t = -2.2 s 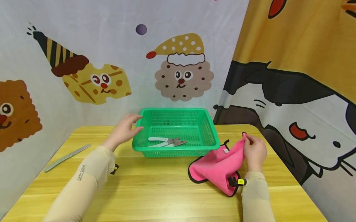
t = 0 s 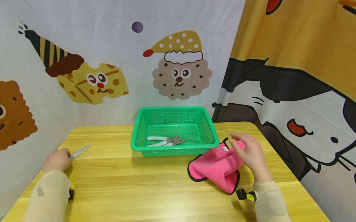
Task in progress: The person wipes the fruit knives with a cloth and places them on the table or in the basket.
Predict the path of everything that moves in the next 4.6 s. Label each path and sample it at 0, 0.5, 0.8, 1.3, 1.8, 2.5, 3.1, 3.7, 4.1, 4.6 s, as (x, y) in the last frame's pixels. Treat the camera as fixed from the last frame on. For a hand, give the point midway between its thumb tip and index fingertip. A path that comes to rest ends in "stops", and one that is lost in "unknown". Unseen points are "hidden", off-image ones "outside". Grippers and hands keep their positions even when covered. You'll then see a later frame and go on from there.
grey-green handled fruit knife: hidden hidden hidden (79, 137) (98, 125) (132, 132) (147, 134) (166, 135) (176, 139) (176, 143)
pink cloth with black trim: (219, 166) (219, 166) (219, 166) (219, 166) (219, 166) (223, 163) (225, 165) (216, 154) (205, 161) (195, 164)
right hand: (233, 139) (223, 143) (222, 143) (217, 147) (201, 163) (196, 169) (206, 151) (211, 125) (194, 132) (179, 137)

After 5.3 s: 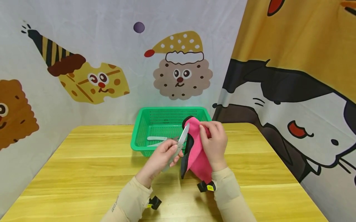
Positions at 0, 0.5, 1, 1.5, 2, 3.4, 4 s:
grey-green handled fruit knife: (179, 147) (174, 147) (175, 147) (179, 149) (170, 143) (173, 145) (175, 148)
pink cloth with black trim: (198, 154) (191, 166) (187, 163) (195, 159) (207, 150) (190, 165) (192, 159)
left hand: (179, 148) (177, 145) (176, 147) (179, 151) (172, 143) (176, 144) (176, 148)
right hand: (201, 125) (177, 141) (178, 139) (195, 130) (216, 121) (177, 138) (186, 132)

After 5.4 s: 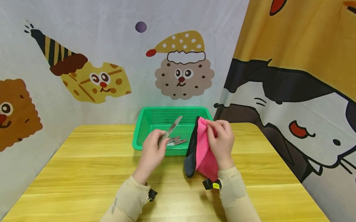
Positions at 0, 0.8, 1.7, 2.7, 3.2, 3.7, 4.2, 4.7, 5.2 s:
grey-green handled fruit knife: (167, 134) (164, 130) (177, 137) (176, 138) (170, 134) (175, 136) (178, 137) (179, 141) (180, 141)
pink cloth with black trim: (202, 152) (197, 156) (190, 163) (203, 152) (196, 161) (193, 165) (192, 165) (194, 160) (201, 154)
left hand: (169, 138) (164, 134) (176, 141) (176, 141) (169, 137) (173, 141) (176, 143) (179, 144) (180, 144)
right hand: (209, 123) (192, 131) (183, 137) (210, 123) (189, 136) (180, 140) (180, 139) (191, 131) (205, 125)

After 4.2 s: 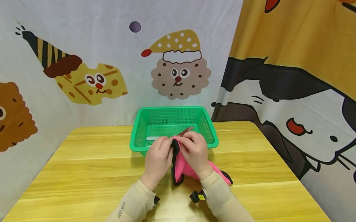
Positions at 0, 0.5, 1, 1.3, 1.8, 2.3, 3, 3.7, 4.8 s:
grey-green handled fruit knife: (175, 138) (176, 142) (176, 141) (171, 138) (162, 134) (164, 135) (169, 137) (174, 142) (172, 138)
pink cloth with black trim: (189, 166) (191, 160) (198, 154) (200, 153) (193, 158) (187, 164) (189, 165) (191, 159) (229, 147)
left hand: (173, 143) (176, 144) (177, 145) (171, 141) (162, 137) (163, 138) (170, 142) (175, 145) (173, 142)
right hand: (177, 139) (188, 131) (202, 125) (204, 123) (189, 132) (178, 139) (175, 140) (190, 130) (244, 116)

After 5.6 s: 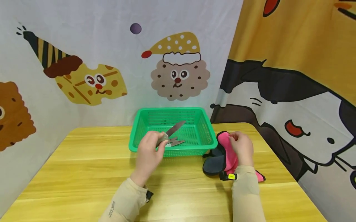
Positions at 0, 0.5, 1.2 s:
grey-green handled fruit knife: (166, 135) (160, 120) (162, 124)
left hand: (167, 138) (161, 123) (162, 125)
right hand: (232, 136) (226, 143) (223, 147)

